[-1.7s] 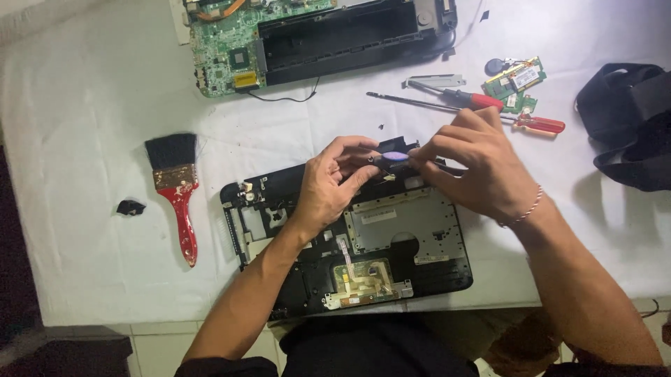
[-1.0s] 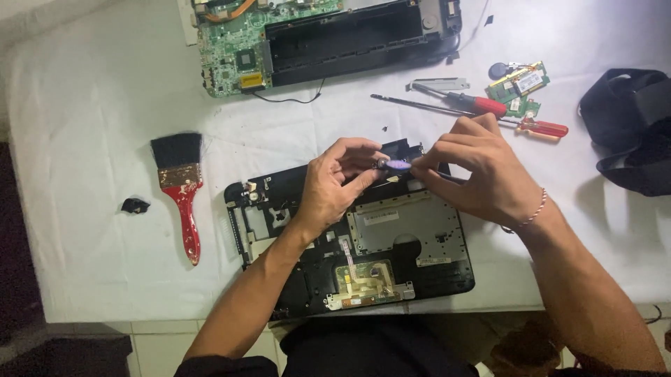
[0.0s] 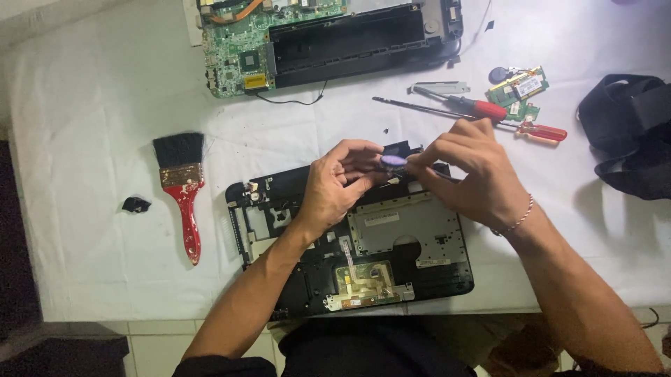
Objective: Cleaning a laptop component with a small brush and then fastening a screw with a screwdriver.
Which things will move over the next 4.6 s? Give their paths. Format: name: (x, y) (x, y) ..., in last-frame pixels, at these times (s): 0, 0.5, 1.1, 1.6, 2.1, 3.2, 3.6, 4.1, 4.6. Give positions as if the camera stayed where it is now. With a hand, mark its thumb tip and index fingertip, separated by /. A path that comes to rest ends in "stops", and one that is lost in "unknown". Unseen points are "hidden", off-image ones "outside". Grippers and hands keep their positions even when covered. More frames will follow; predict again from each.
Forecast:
blue toothbrush with purple head: (397, 161) (405, 152) (404, 153) (400, 166) (403, 162) (411, 152) (399, 166) (403, 162) (410, 156)
right hand: (406, 171)/(418, 169) (412, 162)/(422, 164) (414, 166)/(422, 164) (412, 178)/(418, 176) (417, 175)/(421, 175) (423, 159)/(434, 161) (414, 176)/(417, 169) (420, 173)/(419, 161) (425, 159)/(427, 158)

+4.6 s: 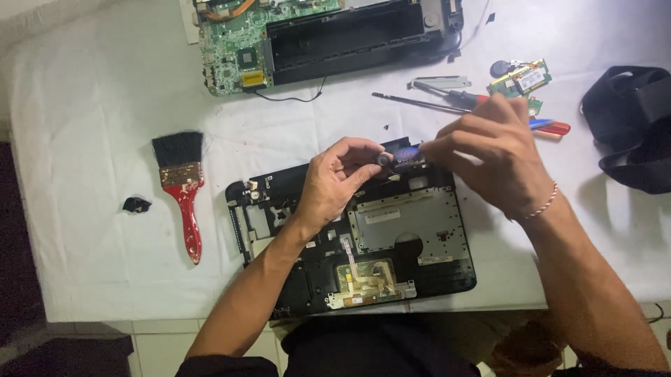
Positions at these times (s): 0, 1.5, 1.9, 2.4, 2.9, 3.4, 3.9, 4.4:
blue toothbrush with purple head: (410, 153) (405, 158) (399, 161) (400, 163) (400, 157) (404, 144) (385, 166) (398, 153)
small black laptop speaker: (385, 160) (383, 162) (382, 162) (381, 162) (383, 166) (386, 164) (378, 174) (380, 167)
right hand: (425, 156)/(427, 155) (419, 162)/(420, 154) (415, 166)/(416, 159) (417, 173)/(414, 162) (414, 164)/(418, 160) (414, 150)/(425, 154) (398, 169)/(401, 168) (413, 156)/(415, 159)

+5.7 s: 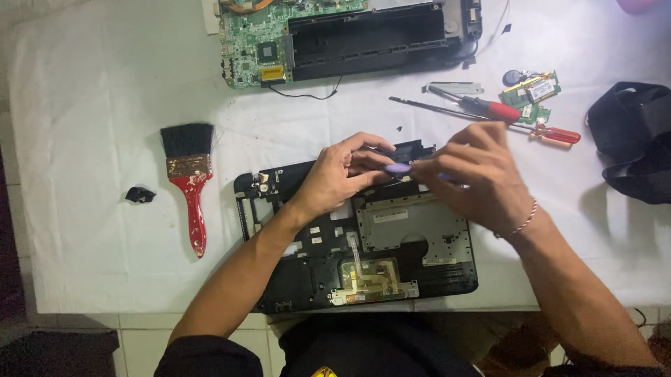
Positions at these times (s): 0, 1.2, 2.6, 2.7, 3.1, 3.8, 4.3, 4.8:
left hand: (390, 181)/(393, 151) (390, 174)/(392, 147) (391, 175)/(392, 142) (390, 173)/(391, 139) (388, 175)/(389, 139) (387, 174)/(389, 147) (392, 177)/(392, 142) (389, 174)/(389, 140)
right hand: (413, 179)/(418, 174) (408, 171)/(414, 178) (399, 176)/(410, 183) (404, 168)/(416, 175) (408, 166)/(422, 177) (411, 181)/(419, 185) (398, 177)/(408, 183) (408, 176)/(419, 184)

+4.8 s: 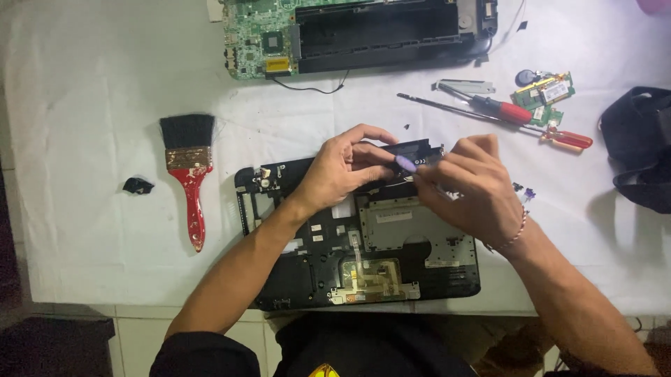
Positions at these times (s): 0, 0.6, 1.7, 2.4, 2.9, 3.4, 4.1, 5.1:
blue toothbrush with purple head: (409, 165) (403, 169) (414, 155) (411, 162) (416, 155) (421, 151) (416, 162) (410, 163)
right hand: (414, 177)/(426, 186) (411, 181)/(424, 184) (424, 165)/(432, 172) (426, 173)/(435, 180) (425, 166)/(436, 172) (429, 156)/(439, 166) (423, 172)/(437, 177) (413, 183)/(422, 179)

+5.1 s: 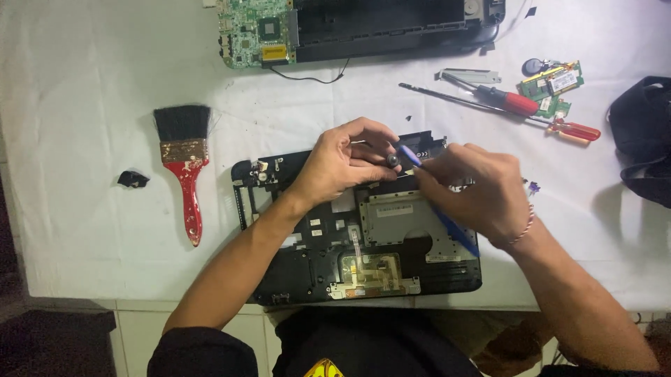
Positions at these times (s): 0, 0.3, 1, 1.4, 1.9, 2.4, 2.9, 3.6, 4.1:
blue toothbrush with purple head: (413, 158) (416, 172) (413, 174) (414, 166) (466, 130) (400, 165) (428, 156) (520, 88) (446, 123)
small black laptop speaker: (393, 160) (394, 160) (393, 159) (395, 160) (393, 161) (392, 170) (398, 164) (385, 176) (381, 188)
left hand: (399, 180)/(398, 137) (400, 179)/(396, 137) (400, 178)/(396, 135) (399, 178)/(397, 136) (396, 180)/(394, 142) (394, 175)/(394, 128) (393, 172)/(395, 137) (393, 190)/(396, 167) (397, 197)/(396, 184)
right hand: (416, 178)/(425, 174) (424, 189)/(431, 185) (419, 193)/(426, 190) (423, 183)/(432, 186) (469, 137)/(484, 145) (406, 176)/(413, 177) (433, 173)/(440, 177) (545, 102)/(546, 104) (475, 147)/(454, 108)

